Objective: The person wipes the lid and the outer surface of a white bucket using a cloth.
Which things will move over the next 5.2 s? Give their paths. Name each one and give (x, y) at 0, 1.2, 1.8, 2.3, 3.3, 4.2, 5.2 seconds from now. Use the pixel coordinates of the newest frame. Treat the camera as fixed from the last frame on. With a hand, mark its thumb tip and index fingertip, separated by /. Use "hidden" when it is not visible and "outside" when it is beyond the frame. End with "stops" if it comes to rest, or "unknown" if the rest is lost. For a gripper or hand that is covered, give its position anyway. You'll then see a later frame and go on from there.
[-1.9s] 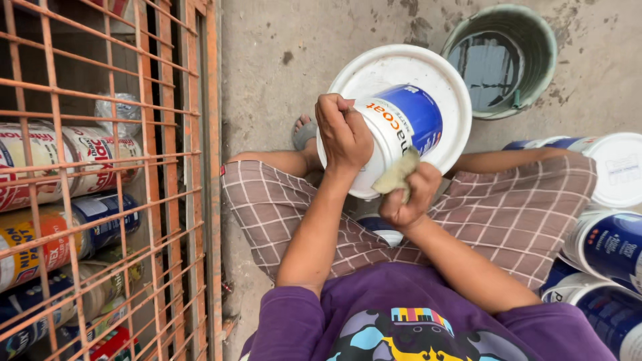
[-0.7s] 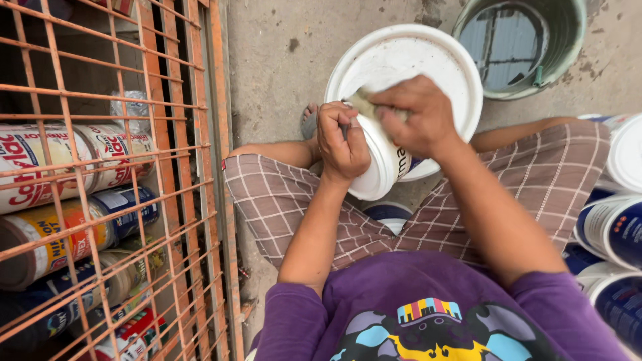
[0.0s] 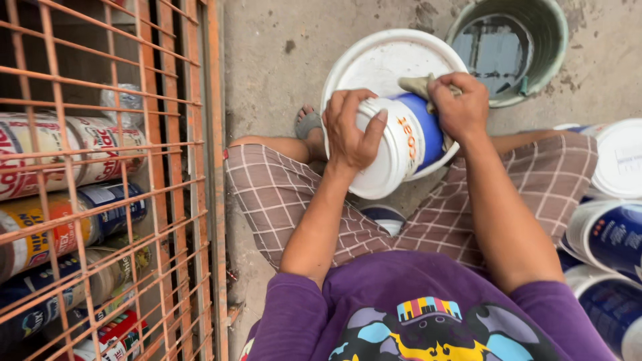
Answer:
small blue and white paint bucket: (394, 142) (389, 132) (386, 129) (391, 136) (386, 136) (386, 136) (386, 129)
beige cloth: (423, 89) (409, 95) (389, 103) (411, 115) (426, 101) (416, 78) (422, 97)
left hand: (389, 117)/(375, 102) (377, 117)/(371, 125) (368, 114)/(365, 120) (378, 116)/(375, 125) (379, 119)/(394, 107) (391, 145)/(378, 139) (382, 102)/(362, 81)
right hand: (435, 83)/(435, 81) (425, 92)/(417, 99) (399, 100)/(398, 102) (420, 98)/(417, 90) (427, 73)/(421, 73) (420, 72)/(420, 70) (426, 100)/(427, 97)

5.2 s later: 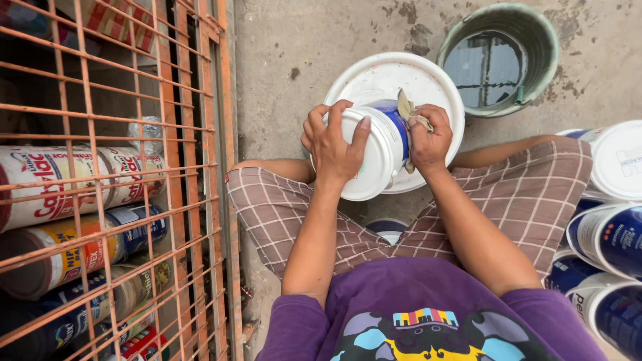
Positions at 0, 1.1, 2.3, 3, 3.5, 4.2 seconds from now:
small blue and white paint bucket: (373, 147) (371, 159) (365, 152) (359, 149) (355, 163) (372, 161)
beige cloth: (409, 116) (385, 129) (386, 115) (375, 149) (342, 117) (405, 116)
left hand: (366, 123)/(350, 106) (365, 120)/(359, 108) (338, 122)/(338, 115) (331, 129)/(323, 120) (340, 144)/(331, 129) (363, 168)/(351, 143)
right hand: (413, 119)/(414, 117) (380, 121)/(387, 115) (386, 107)/(388, 101) (384, 139)/(379, 139) (346, 118)/(349, 116) (396, 107)/(395, 103)

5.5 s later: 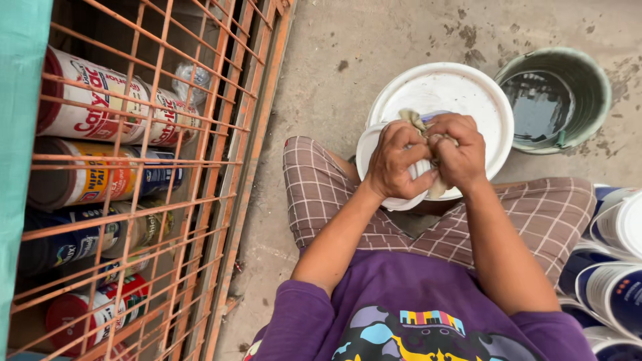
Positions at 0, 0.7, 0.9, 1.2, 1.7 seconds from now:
small blue and white paint bucket: (411, 160) (410, 159) (417, 164) (422, 161) (426, 162)
beige cloth: (425, 142) (426, 142) (437, 145) (454, 128) (459, 128)
right hand: (434, 138)/(429, 135) (437, 130)/(431, 124) (442, 119)/(437, 114) (458, 109)/(456, 108) (455, 111)/(455, 107)

